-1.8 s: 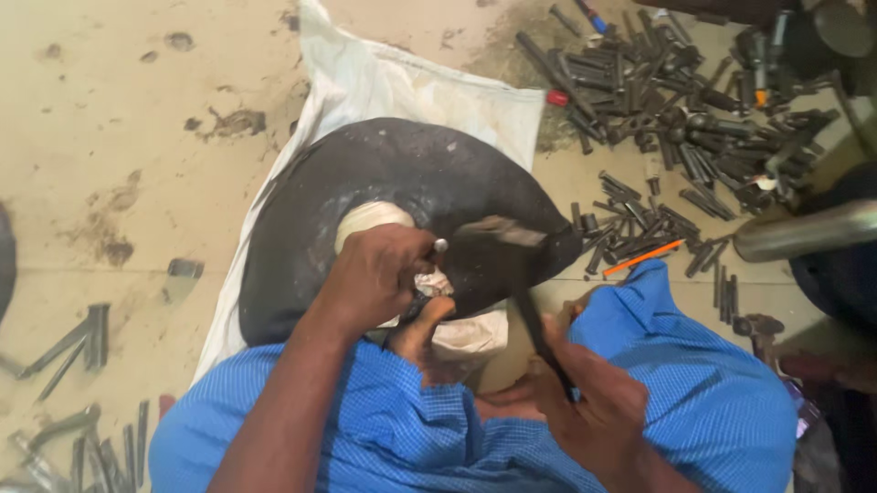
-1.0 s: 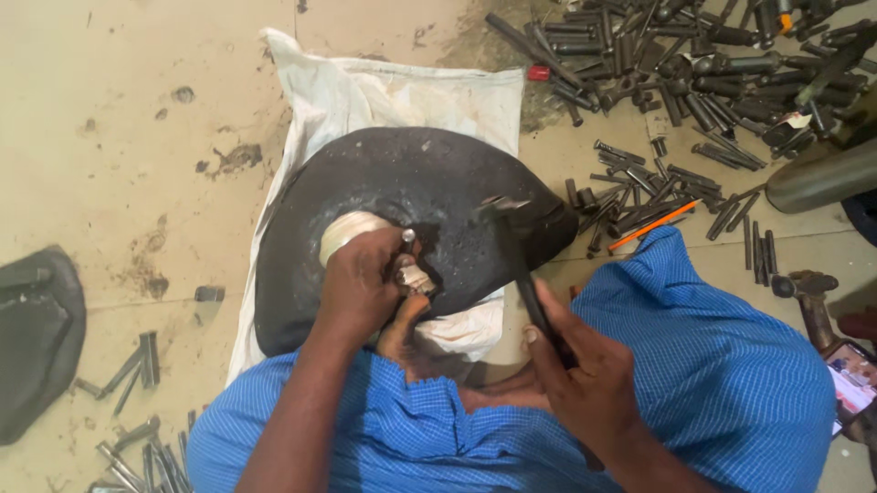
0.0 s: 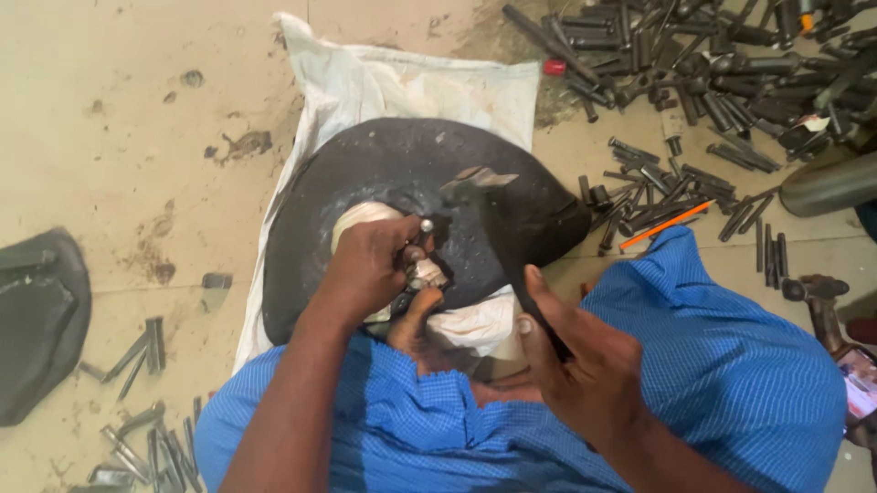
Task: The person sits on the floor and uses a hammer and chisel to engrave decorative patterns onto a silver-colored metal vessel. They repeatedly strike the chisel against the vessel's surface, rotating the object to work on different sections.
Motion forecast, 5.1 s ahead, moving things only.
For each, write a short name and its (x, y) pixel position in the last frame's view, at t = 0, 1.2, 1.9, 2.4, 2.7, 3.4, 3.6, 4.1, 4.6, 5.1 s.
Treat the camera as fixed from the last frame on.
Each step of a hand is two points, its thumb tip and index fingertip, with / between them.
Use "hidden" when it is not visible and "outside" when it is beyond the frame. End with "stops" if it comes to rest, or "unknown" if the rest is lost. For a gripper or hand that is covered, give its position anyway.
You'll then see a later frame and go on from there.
dark-handled hammer: (510, 253) (422, 256) (409, 264) (411, 271) (395, 264) (460, 261) (465, 262) (465, 260) (480, 255) (445, 262)
small steel chisel: (425, 233) (355, 222) (344, 228) (344, 230) (346, 233) (334, 216) (388, 219) (394, 222) (394, 228) (382, 233)
left hand: (409, 251)/(418, 242) (342, 244)/(347, 233) (328, 250)/(334, 237) (328, 253)/(341, 228) (332, 253)/(343, 228) (338, 232)/(344, 216) (379, 246)/(385, 229) (382, 244)/(388, 233) (380, 252)/(386, 239) (371, 256)/(374, 242)
right hand: (517, 318)/(518, 269) (439, 318)/(434, 274) (424, 323)/(415, 281) (427, 332)/(421, 287) (425, 323)/(424, 283) (471, 317)/(475, 269) (479, 322)/(483, 274) (484, 324)/(488, 277) (490, 321)/(497, 273) (465, 325)/(464, 275)

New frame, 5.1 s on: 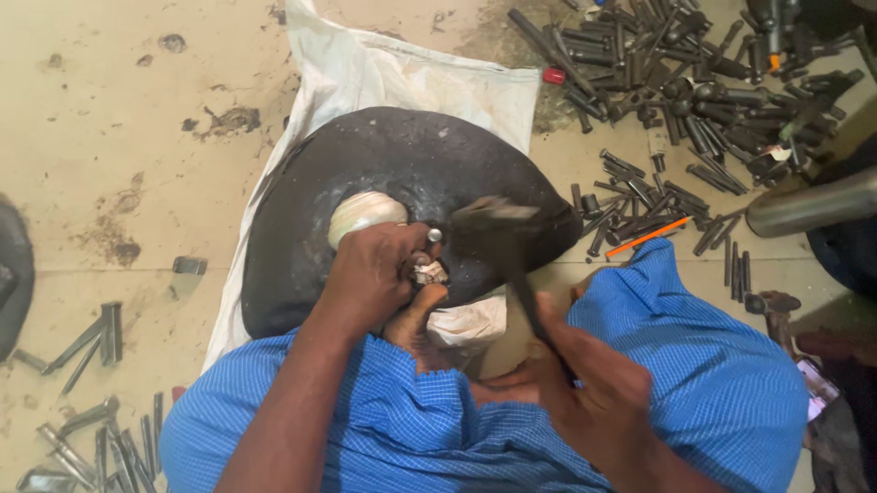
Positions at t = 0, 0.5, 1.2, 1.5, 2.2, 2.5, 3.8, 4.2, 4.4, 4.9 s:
dark-handled hammer: (518, 281) (502, 285) (484, 283) (503, 286) (482, 271) (519, 300) (458, 313) (471, 322) stops
small steel chisel: (433, 241) (420, 241) (415, 243) (416, 243) (407, 239) (193, 283) (384, 286) stops
left hand: (419, 265)/(425, 251) (404, 266)/(414, 251) (397, 267)/(410, 253) (397, 265)/(412, 248) (387, 258)/(394, 248) (205, 272)/(202, 267) (387, 294)/(387, 285) (381, 296)/(379, 276) stops
right hand: (537, 347)/(544, 297) (520, 352)/(525, 301) (518, 353)/(519, 306) (519, 348)/(525, 300) (521, 341)/(523, 290) (538, 334)/(533, 303) (519, 403)/(507, 351) (515, 404)/(504, 359) (514, 388)/(505, 342) (514, 386)/(504, 345)

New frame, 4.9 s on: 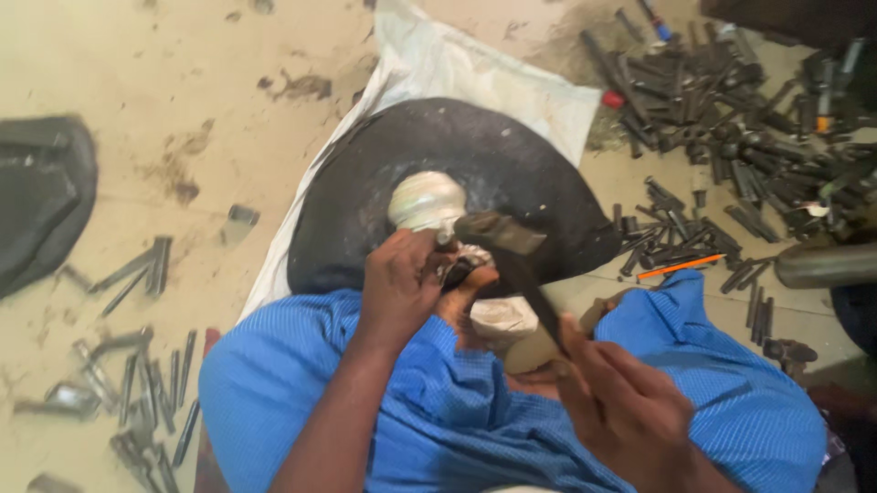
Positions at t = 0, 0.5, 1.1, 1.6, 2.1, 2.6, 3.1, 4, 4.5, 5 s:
dark-handled hammer: (532, 290) (526, 285) (560, 290) (558, 264) (587, 291) (607, 329) (596, 316) (595, 297) (587, 296) (580, 291)
engraved silver vessel: (433, 215) (433, 215) (433, 215) (433, 215) (469, 236) (480, 252) (485, 232) (475, 218) (470, 217) (477, 237)
small steel chisel: (444, 242) (442, 242) (318, 244) (341, 219) hidden hidden hidden hidden hidden hidden
left hand: (438, 256)/(445, 242) (437, 255)/(445, 245) (335, 236)/(331, 232) (356, 228)/(338, 221) (502, 168)/(441, 161) (508, 216)/(437, 191) (531, 196)/(481, 153) (454, 138)/(420, 164) (453, 253)/(462, 158) (482, 280)/(430, 202)
right hand: (558, 355)/(558, 312) (551, 353)/(554, 311) (579, 342)/(570, 318) (562, 312)/(570, 287) (565, 334)/(571, 304) (571, 359)/(572, 325) (563, 342)/(565, 304) (559, 319)/(567, 284) stops

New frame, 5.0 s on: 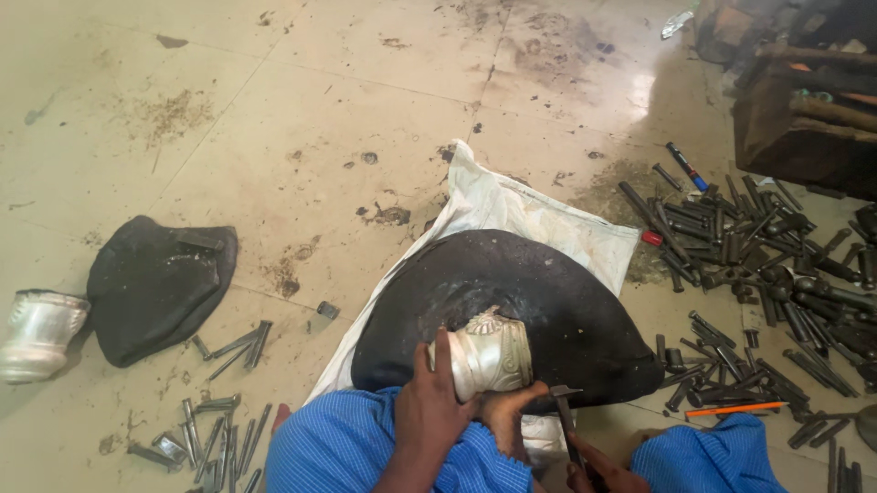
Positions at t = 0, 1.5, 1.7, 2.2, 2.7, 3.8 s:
dark-handled hammer: (567, 422) (569, 454) (569, 454) (557, 443) (484, 467) (484, 467)
engraved silver vessel: (482, 357) (482, 361) (481, 361) (474, 358) (474, 357) (462, 363)
left hand: (480, 399)/(440, 323) (483, 406)/(449, 331) (476, 412)/(449, 332) (470, 419)/(443, 332) (474, 423)/(440, 332) (421, 348)/(417, 333)
right hand: (563, 453)/(568, 418) (781, 424)/(838, 396) (699, 435)/(733, 403) outside/(546, 460) (503, 370)/(530, 318) outside/(606, 465)

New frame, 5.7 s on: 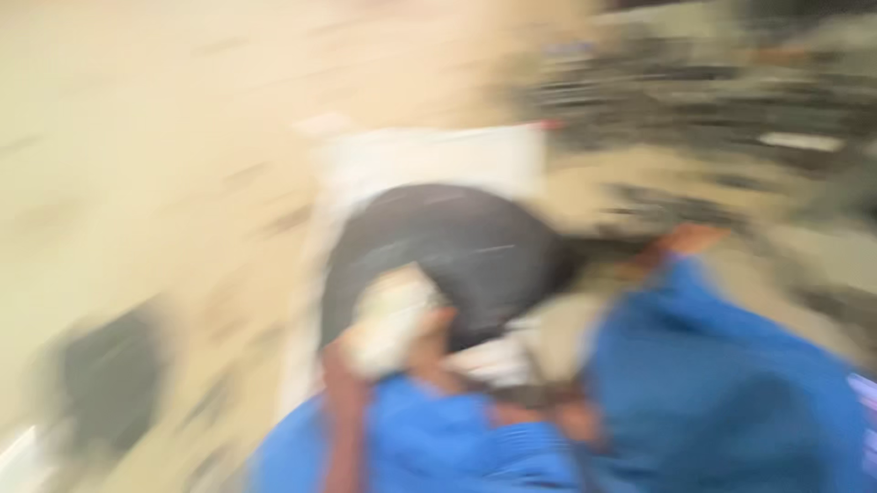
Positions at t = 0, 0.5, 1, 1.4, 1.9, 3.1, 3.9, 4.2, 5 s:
dark-handled hammer: (308, 417) (308, 417) (308, 417) (308, 417) (372, 367) (145, 330) (148, 328) (246, 124) (216, 237)
engraved silver vessel: (393, 320) (366, 322) stops
steel chisel: (138, 420) (138, 420) (138, 420) (147, 403) (159, 406) (335, 287) (342, 283) (340, 281) (333, 280)
left hand: (360, 339)/(362, 335) (354, 419)/(352, 406) outside (181, 398)/(177, 380) (196, 396)/(183, 395) (376, 275)/(373, 274) (377, 281)/(376, 273) (379, 275)/(376, 274) (371, 280)/(370, 273)

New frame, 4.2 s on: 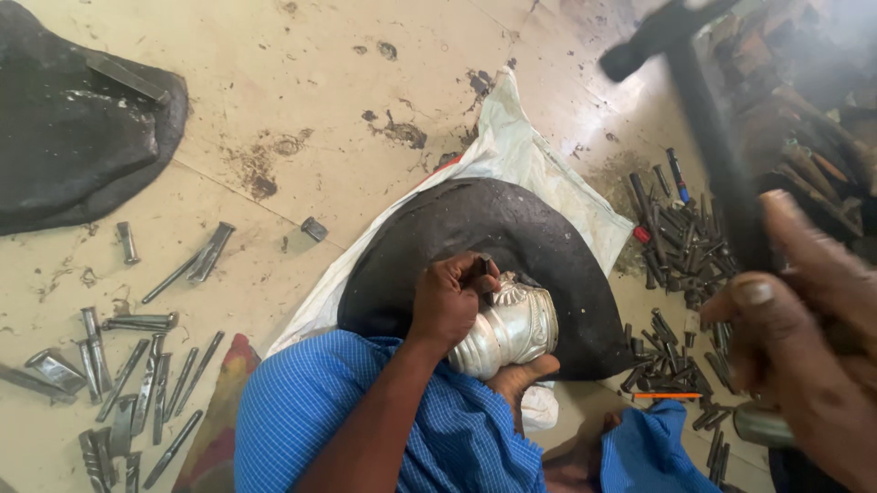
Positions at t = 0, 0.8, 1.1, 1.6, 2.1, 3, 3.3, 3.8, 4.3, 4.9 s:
dark-handled hammer: (706, 130) (649, 226) (657, 240) (641, 283) (623, 311) (670, 319) (676, 320) (621, 358) (611, 380) (707, 292)
steel chisel: (485, 270) (502, 273) (508, 277) (503, 284) (505, 290) (506, 296) (511, 301) (516, 312) (523, 315) (494, 279)
left hand: (494, 281)/(496, 279) (501, 286)/(507, 281) (502, 288)/(506, 285) (488, 298)/(497, 294) (489, 304)/(494, 300) (488, 308)/(491, 307) (495, 312)/(502, 309) (491, 318)/(507, 318) (499, 326)/(521, 318) (488, 295)/(494, 297)
right hand: (770, 303)/(776, 223) (679, 339)/(681, 284) (676, 351)/(675, 297) (650, 388)/(652, 337) (625, 417)/(623, 356) (631, 425)/(643, 378) (642, 432)/(656, 384) (604, 460)/(619, 412) (599, 469)/(616, 425) (698, 426)/(708, 368)

